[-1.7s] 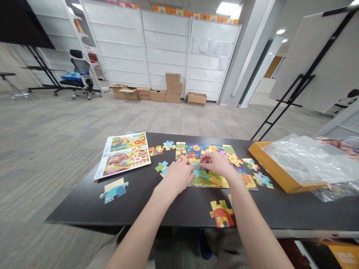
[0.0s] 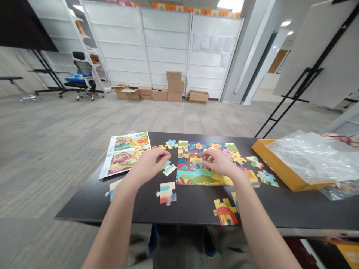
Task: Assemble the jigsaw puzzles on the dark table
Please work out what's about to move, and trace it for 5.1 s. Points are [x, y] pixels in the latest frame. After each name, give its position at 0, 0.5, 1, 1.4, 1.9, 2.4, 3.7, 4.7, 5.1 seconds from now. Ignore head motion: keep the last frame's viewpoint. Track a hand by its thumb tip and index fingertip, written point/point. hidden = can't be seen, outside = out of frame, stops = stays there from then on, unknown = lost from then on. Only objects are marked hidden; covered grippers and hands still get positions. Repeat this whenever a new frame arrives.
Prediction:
orange and yellow patterned puzzle piece: [159, 147] [159, 147] [159, 147] [159, 147] [161, 149] [169, 143] [211, 150] [225, 155] [242, 158]
yellow puzzle piece: [237, 158] [237, 158] [237, 158] [237, 158] [237, 158] [237, 158] [242, 154] [218, 192] [218, 192]
left hand: [169, 156]/[171, 158] [159, 163]/[163, 161] [157, 167]/[161, 164] [147, 154]/[151, 150] [161, 152]/[158, 146] [168, 144]/[166, 142] [212, 154]/[205, 149] [220, 163]/[217, 154] [218, 184]/[217, 176]
right hand: [202, 162]/[202, 159] [208, 158]/[207, 156] [210, 156]/[209, 157] [215, 153]/[215, 154] [221, 153]/[220, 153] [243, 150]/[242, 150] [243, 155]/[243, 155] [235, 155]/[234, 155] [248, 158]/[248, 158]

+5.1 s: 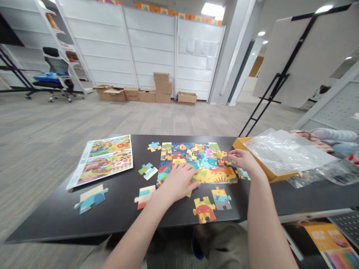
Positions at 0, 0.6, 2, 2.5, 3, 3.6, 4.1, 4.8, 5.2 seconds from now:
right hand: [228, 156]/[228, 156] [227, 161]/[226, 160] [217, 164]/[219, 159] [217, 164]/[220, 159] [217, 164]/[221, 161] [217, 164]/[222, 161] [217, 164]/[223, 165] [245, 160]/[241, 162] [237, 163]/[239, 162]

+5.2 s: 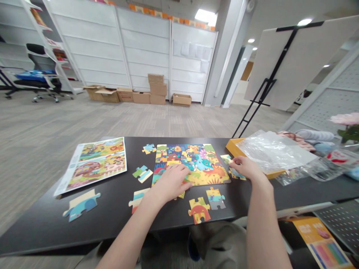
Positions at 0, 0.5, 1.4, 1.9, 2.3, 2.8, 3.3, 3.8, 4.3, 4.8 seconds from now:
cream and green treetop puzzle piece: [227, 159] [227, 158] [196, 146] [173, 147] [173, 147] [172, 148] stops
left hand: [191, 184]/[191, 176] [185, 180]/[184, 174] [168, 172]/[163, 163] stops
right hand: [230, 164]/[232, 162] [226, 163]/[231, 158] [193, 150]/[195, 143] [174, 147]/[173, 144] [172, 148]/[174, 143] [171, 149]/[174, 146] [170, 148]/[169, 146] [169, 152]/[167, 146] stops

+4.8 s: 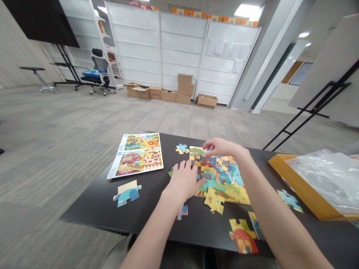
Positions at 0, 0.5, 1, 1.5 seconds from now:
left hand: [205, 179]/[197, 168] [193, 173]/[192, 166] [170, 175]/[168, 172] [176, 203]/[175, 193]
right hand: [204, 156]/[203, 151] [223, 171]/[223, 165] [238, 188]/[237, 184] [242, 187]/[240, 181]

